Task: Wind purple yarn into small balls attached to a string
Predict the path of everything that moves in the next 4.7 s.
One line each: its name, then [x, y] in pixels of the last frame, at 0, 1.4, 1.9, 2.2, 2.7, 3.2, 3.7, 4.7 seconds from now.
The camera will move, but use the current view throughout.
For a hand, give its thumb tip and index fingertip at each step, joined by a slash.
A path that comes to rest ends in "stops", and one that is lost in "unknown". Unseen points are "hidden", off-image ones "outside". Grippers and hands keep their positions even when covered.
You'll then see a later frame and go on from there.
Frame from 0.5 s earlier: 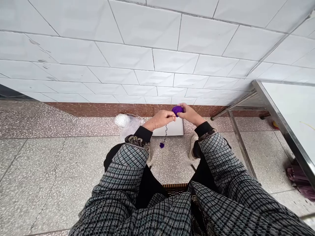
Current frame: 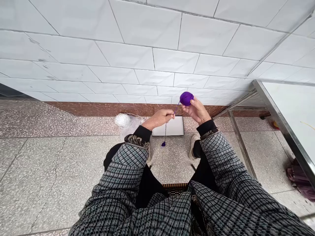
purple yarn ball: [187, 98] [182, 102] [175, 120] [181, 110] [178, 112] [183, 103] [178, 116] [175, 118]
purple yarn end with small tuft: [163, 144] [167, 138] [169, 140] [164, 140] [160, 140] [161, 139] [165, 140] [155, 139]
left hand: [172, 117]/[173, 120] [175, 119]/[175, 122] [170, 114]/[171, 118] [171, 111]/[171, 115] [175, 116]/[175, 120] [174, 116]/[176, 119] [173, 116]/[175, 119] [170, 113]/[172, 115]
right hand: [186, 102]/[186, 98] [183, 104]/[183, 99] [175, 121]/[174, 115] [183, 111]/[179, 105] [177, 115]/[178, 110] [186, 103]/[184, 99] [176, 119]/[175, 112] [175, 120]/[173, 115]

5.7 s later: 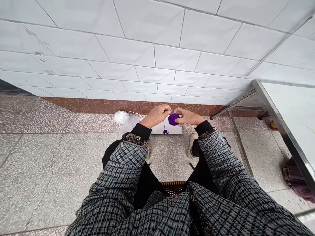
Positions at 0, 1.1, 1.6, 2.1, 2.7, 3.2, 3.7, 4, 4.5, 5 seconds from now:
purple yarn ball: [174, 119] [188, 99] [178, 124] [183, 101] [189, 97] [181, 114] [181, 109] [182, 110] [177, 120] [187, 99]
purple yarn end with small tuft: [165, 132] hidden [167, 140] [163, 137] [167, 136] [166, 139] [165, 140] [164, 137] [162, 143] [162, 134]
left hand: [170, 112]/[170, 114] [173, 114]/[173, 117] [173, 114]/[173, 118] [176, 120]/[176, 124] [174, 116]/[174, 120] [171, 113]/[171, 116] [176, 121]/[176, 125] [171, 113]/[171, 117] [174, 118]/[174, 121] [176, 122]/[175, 126]
right hand: [174, 122]/[174, 115] [190, 100]/[185, 96] [181, 126]/[175, 119] [182, 103]/[186, 98] [188, 98]/[188, 94] [184, 115]/[178, 108] [178, 110]/[182, 106] [185, 112]/[180, 106] [178, 122]/[176, 115] [186, 100]/[186, 97]

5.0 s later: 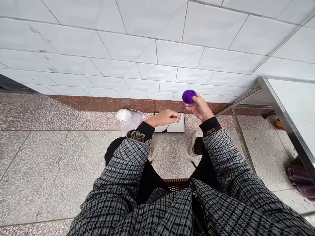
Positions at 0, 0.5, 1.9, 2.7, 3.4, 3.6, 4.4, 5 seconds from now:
purple yarn ball: [189, 96] [179, 119] [186, 97] [186, 98] [192, 92] [181, 110] [181, 110] [187, 97]
purple yarn end with small tuft: [164, 131] [166, 136] [163, 127] [167, 124] [172, 123] [177, 134] [167, 137] [166, 126]
left hand: [178, 120]/[177, 123] [172, 112]/[172, 115] [178, 116]/[177, 120] [178, 118]/[177, 122] [177, 118]/[176, 121] [177, 116]/[176, 119] [176, 113]/[175, 117] [178, 118]/[177, 121]
right hand: [189, 97]/[188, 94] [181, 123]/[176, 115] [184, 100]/[188, 95] [185, 99]/[190, 95] [191, 96]/[191, 92] [182, 114]/[182, 106] [180, 113]/[181, 105] [186, 99]/[189, 95]

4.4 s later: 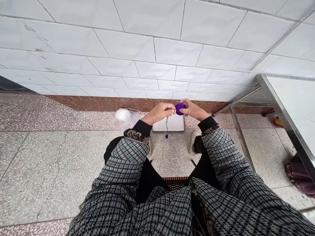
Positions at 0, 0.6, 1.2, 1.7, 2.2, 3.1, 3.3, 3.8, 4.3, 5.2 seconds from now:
purple yarn ball: [180, 109] [186, 96] [190, 100] [178, 116] [192, 91] [189, 94] [181, 106] [192, 92] [180, 120] [184, 100]
purple yarn end with small tuft: [166, 136] [165, 125] [168, 133] [165, 133] [171, 128] [173, 127] [173, 126] [167, 121] [166, 116] [168, 116]
left hand: [175, 112]/[174, 116] [177, 117]/[176, 120] [173, 110]/[173, 113] [175, 113]/[175, 116] [176, 115]/[175, 119] [177, 117]/[176, 120] [176, 114]/[176, 117] [174, 112]/[174, 115] [175, 111]/[175, 114] [176, 106]/[180, 105]
right hand: [179, 111]/[180, 104] [185, 98]/[188, 94] [193, 101]/[187, 94] [180, 119]/[177, 111] [194, 93]/[192, 91] [189, 95]/[190, 90] [180, 109]/[180, 102] [193, 94]/[189, 89] [182, 122]/[176, 115] [188, 100]/[182, 95]

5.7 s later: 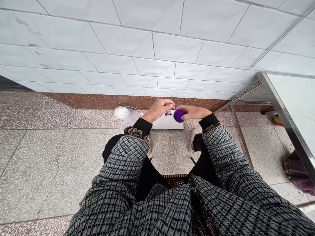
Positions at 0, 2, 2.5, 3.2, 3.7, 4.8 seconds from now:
purple yarn ball: [179, 115] [217, 83] [180, 100] [184, 103] hidden [202, 89]
purple yarn end with small tuft: [168, 113] hidden [182, 117] [167, 113] [170, 117] [191, 87]
right hand: [181, 118]/[176, 111] [218, 82]/[214, 83] [181, 100]/[179, 96] [187, 105]/[181, 98] unknown

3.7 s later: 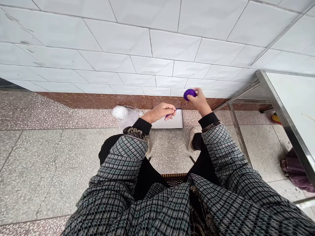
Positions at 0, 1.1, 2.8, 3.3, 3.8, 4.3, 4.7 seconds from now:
purple yarn ball: hidden [201, 88] [175, 118] stops
purple yarn end with small tuft: [168, 116] [190, 86] hidden [170, 107] [173, 97] [177, 97] [178, 93]
left hand: [174, 111]/[173, 116] [164, 110]/[163, 110] unknown

